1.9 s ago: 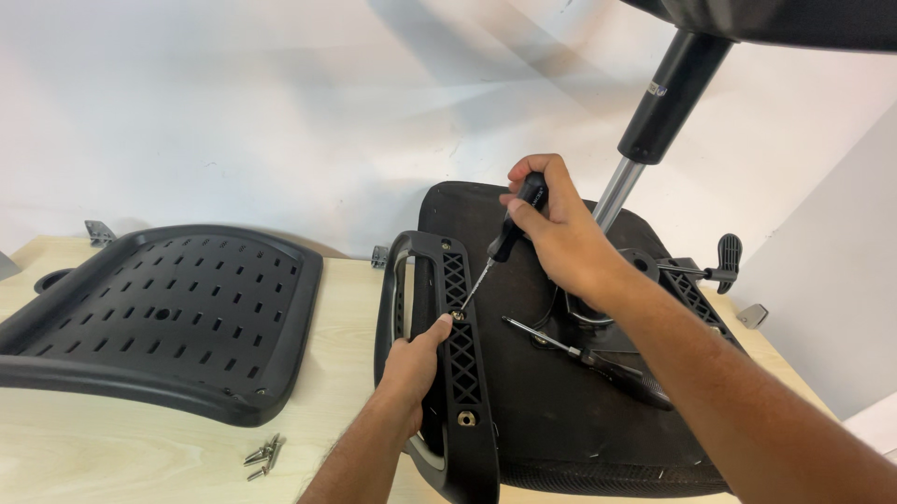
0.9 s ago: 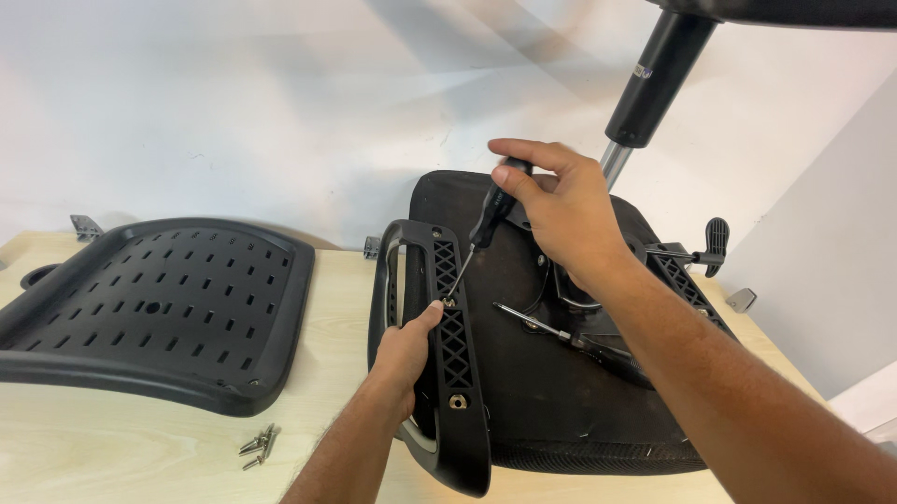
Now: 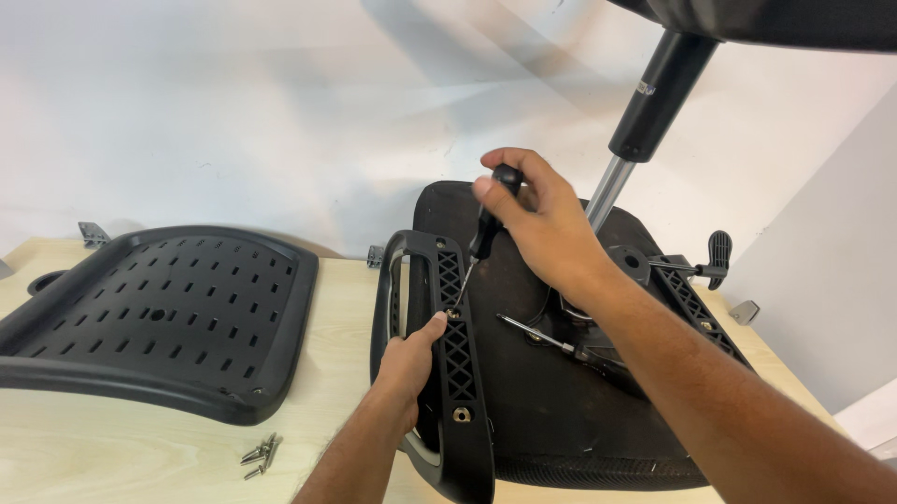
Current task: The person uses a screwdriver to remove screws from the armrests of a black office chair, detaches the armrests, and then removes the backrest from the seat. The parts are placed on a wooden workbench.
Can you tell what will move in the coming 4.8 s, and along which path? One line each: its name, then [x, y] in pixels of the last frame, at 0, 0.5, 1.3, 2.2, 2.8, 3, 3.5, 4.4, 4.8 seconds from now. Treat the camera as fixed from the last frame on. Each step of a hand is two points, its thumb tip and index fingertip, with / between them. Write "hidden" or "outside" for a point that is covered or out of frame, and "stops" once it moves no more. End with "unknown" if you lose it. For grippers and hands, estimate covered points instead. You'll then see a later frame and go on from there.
black-handled screwdriver: [486, 231] [491, 230] [486, 228] [492, 224] [499, 227] [500, 228] [501, 231] [508, 233] [493, 232]
left hand: [439, 319]/[414, 346] [439, 319]/[416, 345] [437, 318]/[414, 346] [438, 318]/[415, 345] [437, 318]/[414, 349] [436, 319]/[415, 348] [434, 318]/[412, 347] [437, 315]/[419, 343] [445, 312]/[452, 339]
right hand: [489, 197]/[487, 173] [501, 190]/[498, 177] [508, 180]/[491, 162] [487, 189]/[499, 164] [490, 205]/[507, 167] [494, 206]/[512, 171] [498, 206]/[518, 173] [508, 213]/[526, 178] [495, 220]/[494, 192]

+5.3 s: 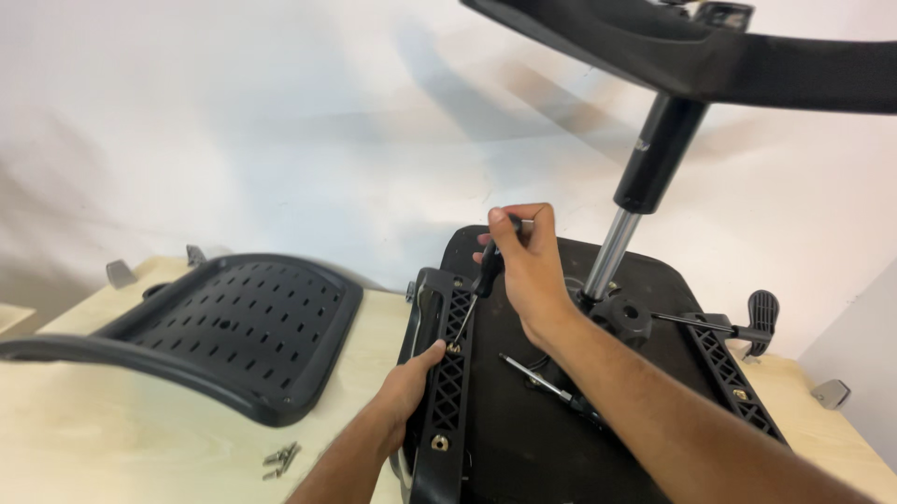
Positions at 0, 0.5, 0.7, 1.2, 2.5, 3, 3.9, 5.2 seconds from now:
black-handled screwdriver: [488, 273] [490, 272] [484, 272] [472, 270] [476, 260] [480, 264] [479, 263] [462, 257]
left hand: [442, 347]/[462, 376] [440, 346]/[415, 379] [441, 345]/[417, 378] [435, 344]/[428, 378] [437, 338]/[419, 367] stops
right hand: [495, 211]/[499, 216] [524, 219]/[516, 216] [512, 211]/[508, 216] [507, 207]/[501, 217] [533, 179]/[497, 205] [535, 186]/[507, 206] [530, 189]/[502, 210] [496, 186]/[469, 201]

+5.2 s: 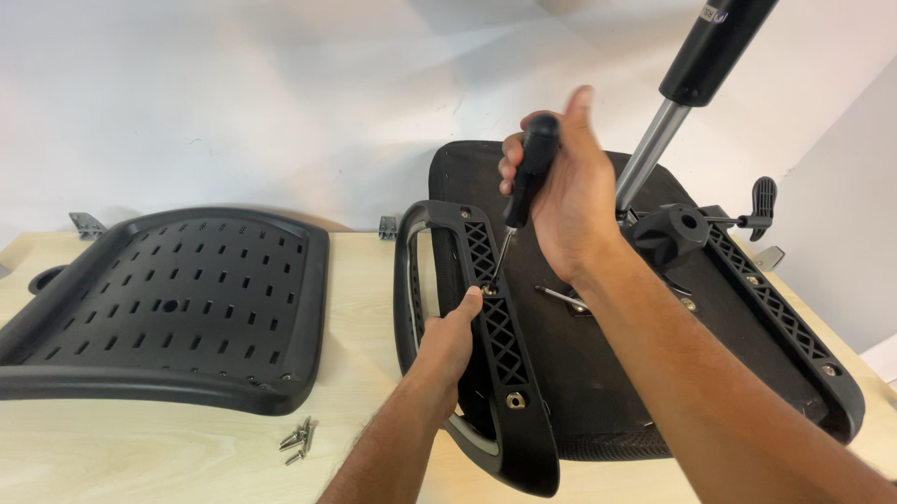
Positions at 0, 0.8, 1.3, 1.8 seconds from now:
black-handled screwdriver: [523, 197] [572, 223] [529, 152] [516, 149]
left hand: [473, 292]/[443, 326] [472, 324]/[478, 358] [454, 227]/[463, 259] [463, 230]/[467, 261]
right hand: [568, 101]/[524, 125] [623, 141]/[596, 166] [567, 62]/[553, 98] [541, 68]/[540, 100]

